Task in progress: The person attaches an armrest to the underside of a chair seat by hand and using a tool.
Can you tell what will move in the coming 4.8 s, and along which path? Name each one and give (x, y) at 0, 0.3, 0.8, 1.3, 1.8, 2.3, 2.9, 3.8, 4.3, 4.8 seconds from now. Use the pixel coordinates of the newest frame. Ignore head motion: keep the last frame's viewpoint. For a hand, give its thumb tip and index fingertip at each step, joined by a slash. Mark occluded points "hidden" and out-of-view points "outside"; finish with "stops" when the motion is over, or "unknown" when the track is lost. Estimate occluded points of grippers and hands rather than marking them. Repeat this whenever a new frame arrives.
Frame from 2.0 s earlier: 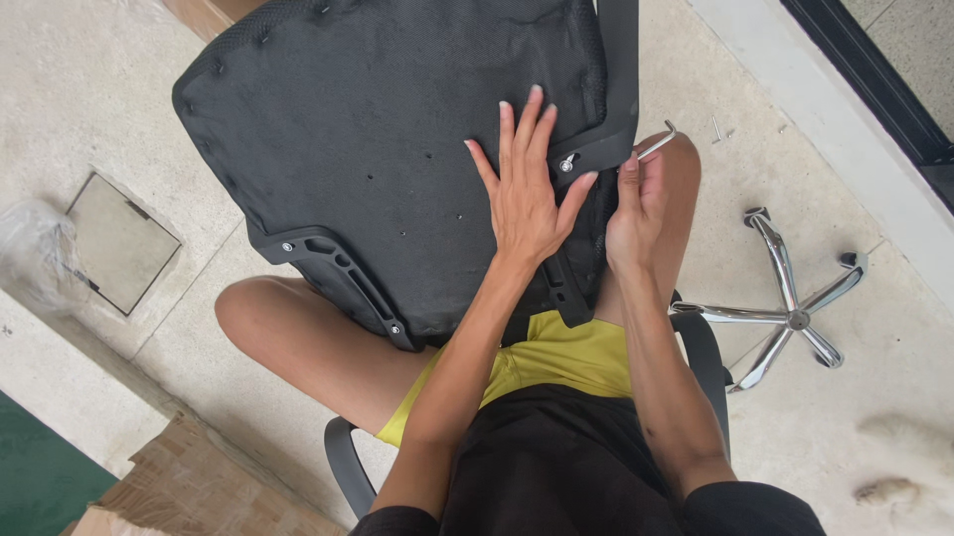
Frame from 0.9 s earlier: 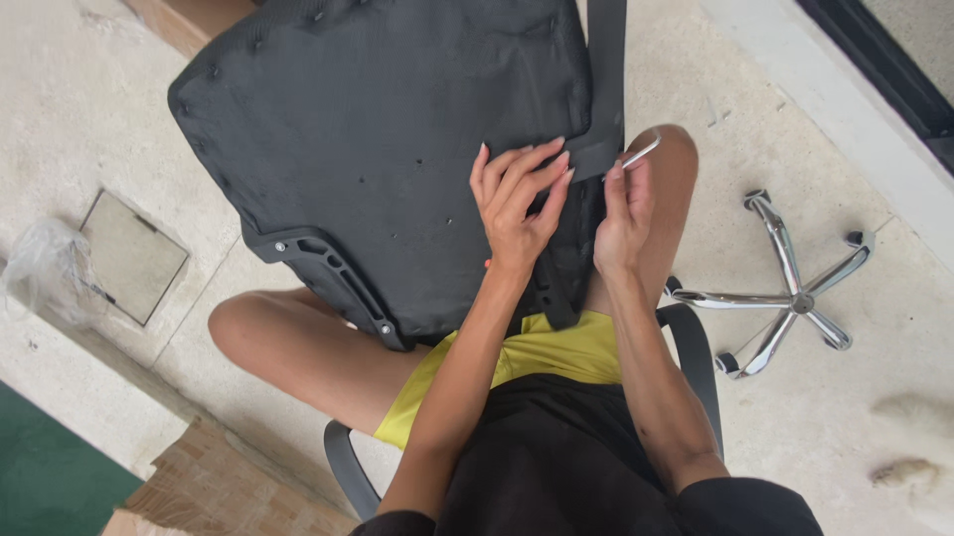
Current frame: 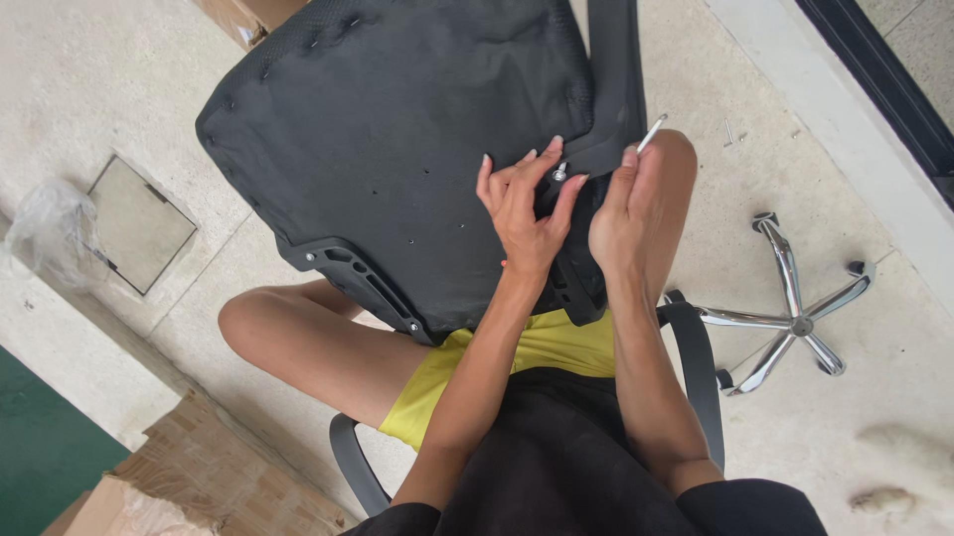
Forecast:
black plastic armrest: (599, 152) (605, 151) (607, 158) (622, 158) (616, 163) stops
silver bolt: (560, 173) (571, 168) (571, 183) (591, 186) stops
L-shaped silver hex key: (651, 134) (657, 115) (650, 125) (661, 133) stops
left hand: (586, 175)/(560, 154) (593, 177)/(568, 155) (578, 193)/(568, 172) (596, 189)/(597, 169) (589, 189)/(587, 178) (595, 192)/(596, 173) (593, 186)/(595, 169) (591, 184)/(581, 162) (593, 187)/(587, 169) (593, 188)/(591, 172)
right hand: (633, 157)/(624, 168) (648, 135)/(639, 151) (645, 154)/(629, 160) (654, 163)/(636, 165) stops

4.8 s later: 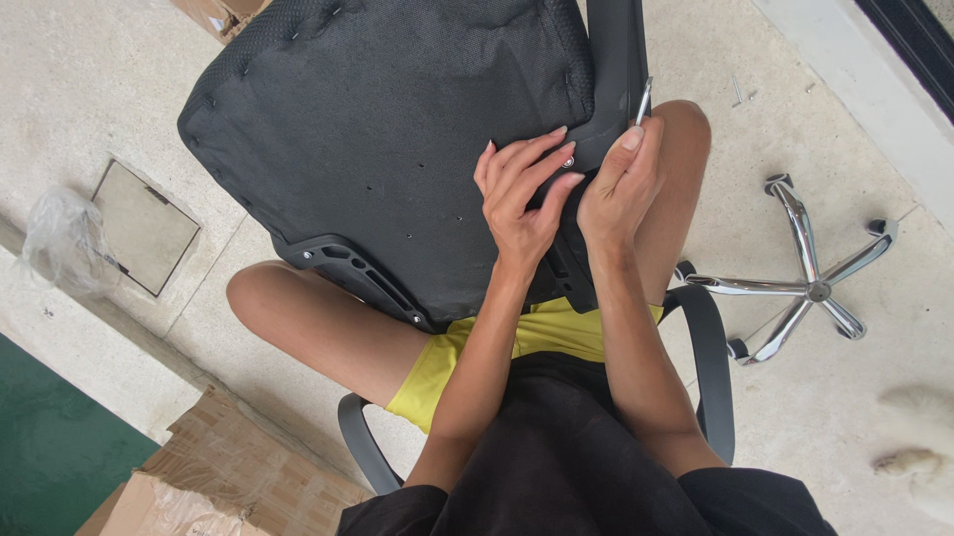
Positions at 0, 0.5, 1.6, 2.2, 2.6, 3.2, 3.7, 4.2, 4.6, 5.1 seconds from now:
black padded chair seat: (400, 141) (399, 143) (396, 146) (395, 139) (397, 152) (393, 165) (392, 157) (420, 181) stops
black plastic armrest: (601, 138) (592, 139) (590, 149) (580, 132) (577, 131) (568, 120) (551, 84) (552, 239) (516, 113) (505, 110)
silver bolt: (568, 161) (554, 166) (544, 149) (542, 123) (535, 133) (519, 133) (502, 88) (535, 113) (550, 526) hidden
L-shaped silver hex key: (644, 100) (643, 100) (658, 92) (631, 83) (628, 76) (629, 91) (602, 105) (614, 110) (613, 110) (605, 128)
left hand: (577, 166)/(574, 149) (564, 169)/(560, 161) (540, 159)/(537, 147) (547, 138)/(538, 135) (535, 148)/(525, 145) (515, 150)/(509, 143) (483, 105)/(479, 98) (531, 120)/(522, 112) (504, 340)/(555, 280) (504, 317)/(519, 304)
right hand: (641, 134)/(622, 142) (642, 137)/(621, 140) (644, 113)/(654, 94) (630, 111)/(628, 81) (617, 112)/(615, 124) (620, 122)/(620, 126) (606, 141)/(587, 124) (611, 136)/(616, 117) (607, 142)/(622, 124) (600, 150)/(596, 171)

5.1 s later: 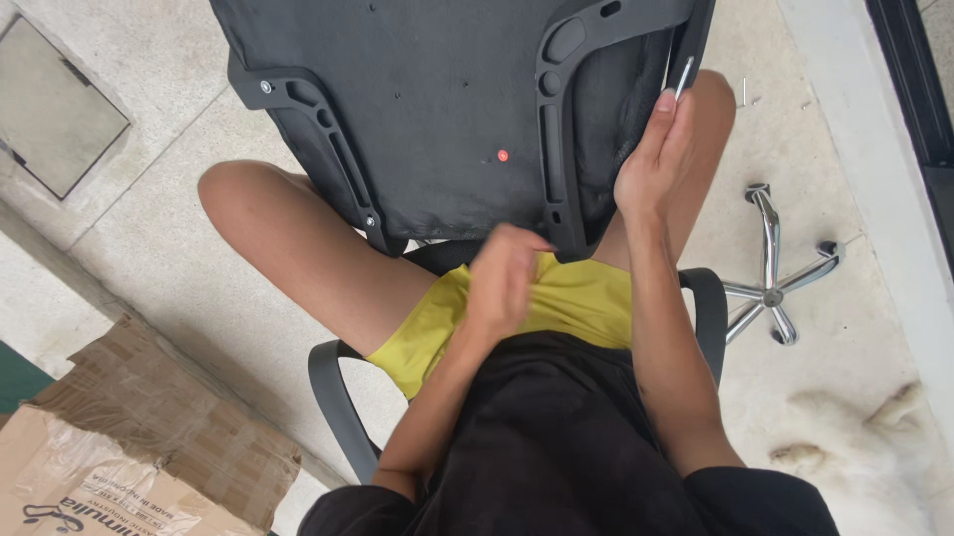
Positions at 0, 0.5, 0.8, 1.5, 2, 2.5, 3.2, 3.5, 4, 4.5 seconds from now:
black padded chair seat: (455, 101) (463, 115) (490, 91) (459, 21) outside outside (400, 17) (413, 58) (417, 68) (412, 75)
black plastic armrest: (574, 33) (589, 46) (601, 103) (504, 38) outside outside outside outside outside outside
L-shaped silver hex key: (684, 77) (705, 92) (697, 94) (674, 98) (866, 41) (610, 94) (609, 67) (638, 52) (638, 45) (638, 68)
left hand: (529, 272)/(548, 261) (602, 231)/(552, 199) (613, 231)/(576, 202) (545, 142)/(525, 162) (644, 89)/(590, 135) (575, 95)/(535, 138) (565, 58)/(527, 92) (566, 66)/(519, 77) (500, 194)/(503, 219) (505, 220)/(504, 228)
right hand: (674, 101)/(656, 127) (702, 96)/(712, 95) (722, 109)/(730, 103) (665, 112)/(629, 109) (845, 88)/(778, 90) (610, 110)/(612, 103) (612, 72)/(617, 71) (635, 65)/(631, 69) (636, 57)/(617, 79) (631, 75)/(644, 85)

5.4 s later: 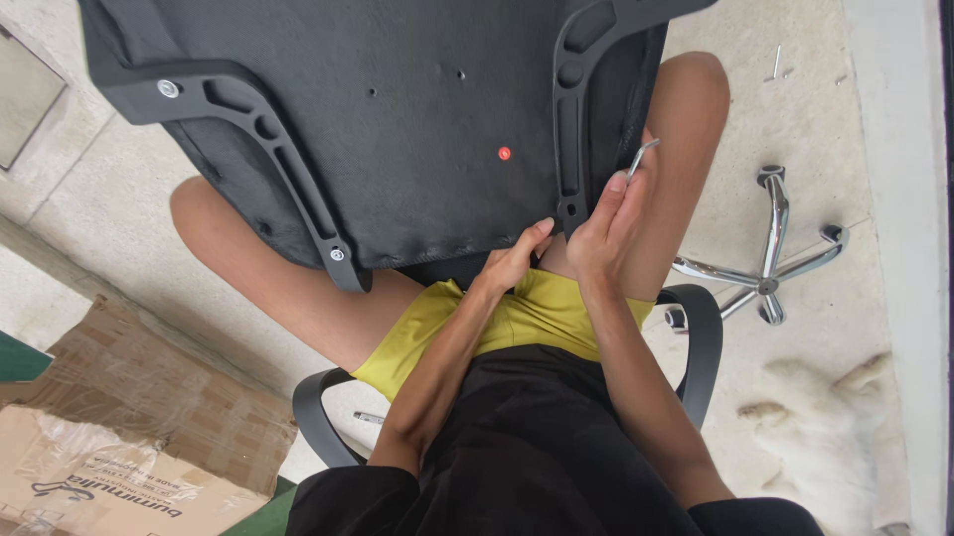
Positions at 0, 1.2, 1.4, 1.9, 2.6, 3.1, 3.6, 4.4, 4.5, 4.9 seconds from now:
black padded chair seat: (391, 104) (384, 92) (382, 93) (400, 84) (404, 80) (401, 85) (404, 91) (410, 101) stops
black plastic armrest: (589, 33) (596, 15) (589, 18) (583, 38) (576, 48) (571, 58) (569, 66) (571, 82) stops
silver bolt: hidden hidden hidden (532, 239) (582, 209) (588, 209) (600, 212) (593, 208) stops
L-shaped silver hex key: (641, 155) (638, 128) (636, 130) (638, 135) (640, 131) (642, 130) (647, 128) (649, 133) stops
left hand: (552, 220)/(554, 244) (578, 216)/(566, 239) (575, 216)/(563, 240) (539, 250)/(560, 234) (587, 208)/(598, 205) (591, 213)/(599, 211) (605, 218)/(613, 206) (597, 213)/(599, 209) (592, 209)/(600, 206) (588, 231)/(576, 216)
right hand: (629, 164)/(614, 159) (629, 159)/(618, 160) (629, 155)/(612, 173) (636, 156)/(617, 178) (634, 158)/(617, 177) (635, 157)/(617, 176) (641, 155)/(624, 175) stops

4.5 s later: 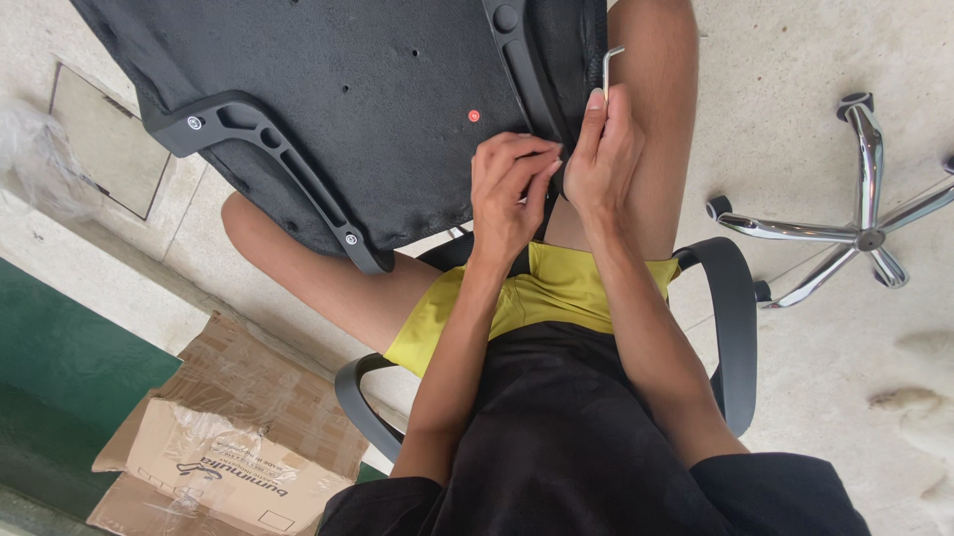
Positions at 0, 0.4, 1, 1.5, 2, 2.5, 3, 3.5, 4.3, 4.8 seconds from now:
black padded chair seat: (361, 89) (362, 90) (368, 99) (353, 65) (352, 29) (369, 37) (376, 59) (388, 76) (394, 90) (396, 90)
black plastic armrest: (514, 37) (518, 37) (513, 21) outside outside outside outside outside outside outside
L-shaped silver hex key: (607, 70) (613, 67) (607, 72) (611, 88) (616, 131) (661, 125) (608, 145) (582, 172) (575, 156) (566, 166)
left hand: (552, 160)/(559, 155) (553, 183)/(533, 169) (565, 160)/(562, 155) (567, 158)/(549, 144) (570, 156)/(541, 137) (583, 146)/(546, 127) (581, 150)/(539, 127) (585, 147)/(549, 126) (578, 150)/(549, 129) (576, 154)/(550, 135)
right hand: (603, 98)/(599, 126) (606, 94)/(601, 121) (602, 93)/(593, 117) (611, 106)/(609, 108) (620, 152)/(606, 130) (644, 134)/(611, 151) (601, 152)/(591, 137) (561, 174)/(565, 164) (539, 161)/(560, 166) (535, 175)/(536, 174)

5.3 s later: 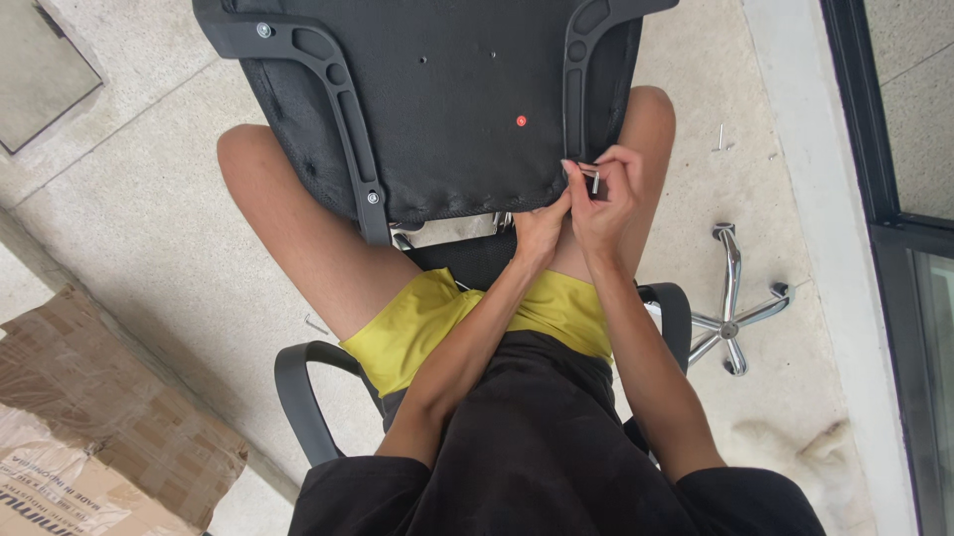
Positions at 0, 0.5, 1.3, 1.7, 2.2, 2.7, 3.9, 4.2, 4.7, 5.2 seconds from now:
black padded chair seat: (444, 86) (447, 89) (444, 102) (441, 83) (435, 85) (430, 99) (438, 111) (463, 82) (477, 102) (491, 110)
black plastic armrest: (586, 24) (587, 29) (577, 50) (587, 23) (590, 24) (562, 49) (597, 48) (620, 65) (628, 116) (638, 115)
silver bolt: hidden (578, 166) (571, 169) hidden hidden hidden hidden hidden (566, 260) hidden
L-shaped silver hex key: (593, 179) (586, 172) (598, 160) (591, 175) (582, 169) (565, 174) (582, 213) (575, 226) (578, 271) (578, 249)
left hand: (575, 183)/(560, 165) (583, 182)/(563, 163) (585, 178)/(565, 162) (578, 182)/(558, 167) (577, 187)/(560, 171) (562, 204)/(539, 173) (576, 220)/(561, 200) (573, 236)/(556, 213) (565, 271)/(544, 242) (577, 270)/(550, 239)
right hand: (568, 157)/(585, 175) (579, 177)/(592, 142) (578, 158)/(588, 177) (572, 177)/(566, 173) (567, 168)/(573, 169) (544, 175)/(550, 174) (559, 197)/(573, 207) (566, 227)/(567, 200) (580, 263)/(576, 260) (574, 255)/(588, 262)

